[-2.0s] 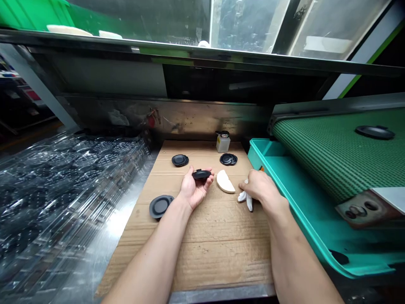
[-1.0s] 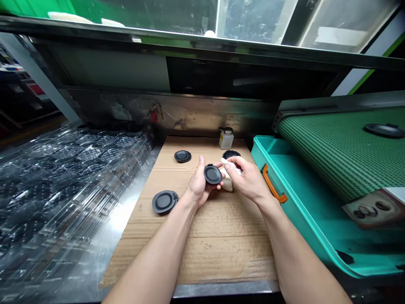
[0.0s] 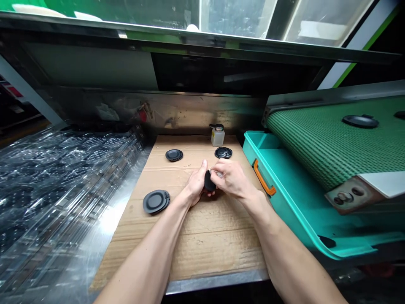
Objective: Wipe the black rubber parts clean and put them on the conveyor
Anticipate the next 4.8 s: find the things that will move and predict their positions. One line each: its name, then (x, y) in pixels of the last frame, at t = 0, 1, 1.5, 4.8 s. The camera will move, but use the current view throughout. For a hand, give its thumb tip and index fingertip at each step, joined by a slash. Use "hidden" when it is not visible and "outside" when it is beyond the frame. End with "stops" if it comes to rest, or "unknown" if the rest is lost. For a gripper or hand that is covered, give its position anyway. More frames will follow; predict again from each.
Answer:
black round rubber cap: (209, 181) (207, 169) (205, 169) outside
white cloth rag: (231, 177) (259, 188) stops
left hand: (208, 160)/(218, 180) (220, 167)/(202, 146) (222, 172)/(209, 157) outside
right hand: (214, 172)/(215, 177) (220, 175)/(220, 168) (219, 176)/(218, 170) outside

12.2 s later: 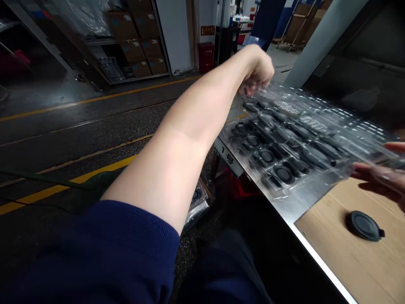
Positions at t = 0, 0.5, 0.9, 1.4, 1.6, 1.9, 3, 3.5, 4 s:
stack of clear plastic trays: (310, 131) (305, 134) (301, 137) (301, 138) (300, 137) (296, 131) hidden hidden (292, 142)

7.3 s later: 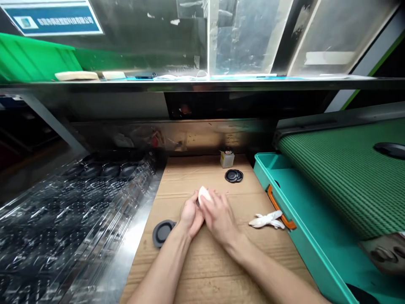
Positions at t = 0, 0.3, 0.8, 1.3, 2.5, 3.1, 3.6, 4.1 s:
black round rubber cap: (198, 203) (206, 199) (206, 199) (209, 200) (206, 204) (208, 198) (208, 200) (206, 197)
white half-round sponge: (204, 195) (216, 185) (215, 191) (223, 199) (217, 210) (230, 204) (222, 212) (234, 196)
left hand: (201, 191)/(207, 188) (201, 191)/(209, 188) (205, 191)/(213, 187) (204, 191)/(212, 189) (208, 193)/(215, 190) (203, 191)/(210, 189) (206, 192)/(213, 189) (201, 191)/(209, 187)
right hand: (206, 201)/(202, 192) (211, 198)/(209, 189) (208, 199)/(210, 191) (214, 198)/(217, 191) (213, 199)/(216, 191) (219, 197)/(218, 191) (219, 201)/(215, 198) (226, 188)/(223, 186)

